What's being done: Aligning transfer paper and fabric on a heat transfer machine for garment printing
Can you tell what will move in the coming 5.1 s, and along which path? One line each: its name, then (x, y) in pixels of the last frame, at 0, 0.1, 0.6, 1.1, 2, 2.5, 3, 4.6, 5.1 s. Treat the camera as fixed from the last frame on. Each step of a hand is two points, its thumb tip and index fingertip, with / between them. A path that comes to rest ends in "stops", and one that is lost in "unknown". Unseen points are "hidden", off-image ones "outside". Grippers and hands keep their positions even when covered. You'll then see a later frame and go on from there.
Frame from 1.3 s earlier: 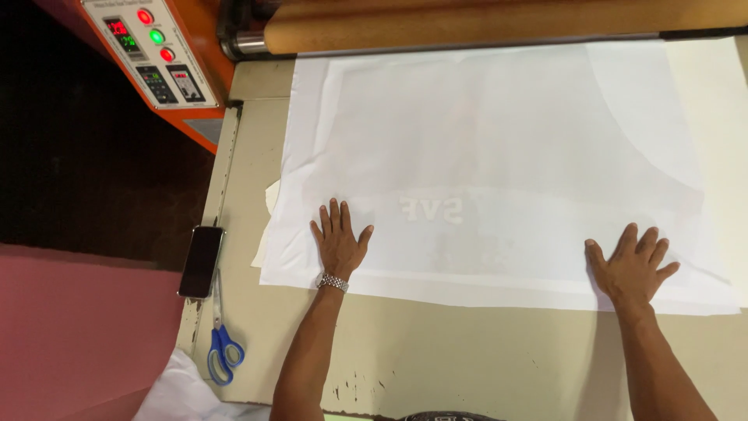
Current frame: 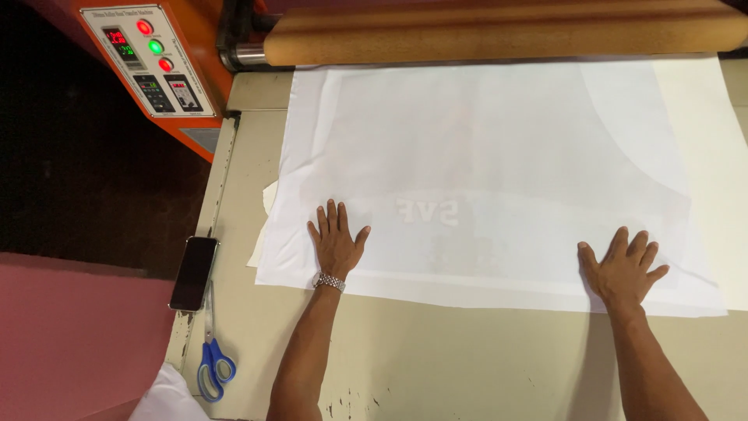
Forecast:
white fabric sheet: (487, 187) (488, 186) (483, 184) (483, 184) (485, 183) (476, 168) stops
left hand: (368, 227)/(340, 204) (368, 226)/(340, 203) (368, 225)/(340, 202) (368, 224)/(340, 201) (369, 221)/(341, 198) (324, 333)/(294, 317) (321, 344)/(289, 329) (315, 350)/(290, 323) (315, 349)/(290, 316)

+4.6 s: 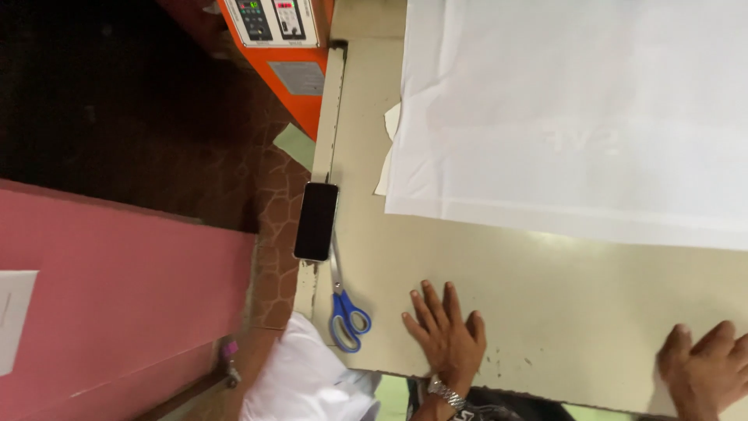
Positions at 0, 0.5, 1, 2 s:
left hand: (475, 313)/(448, 283) (474, 311)/(448, 276) (476, 299)/(444, 267) (426, 225)/(404, 203)

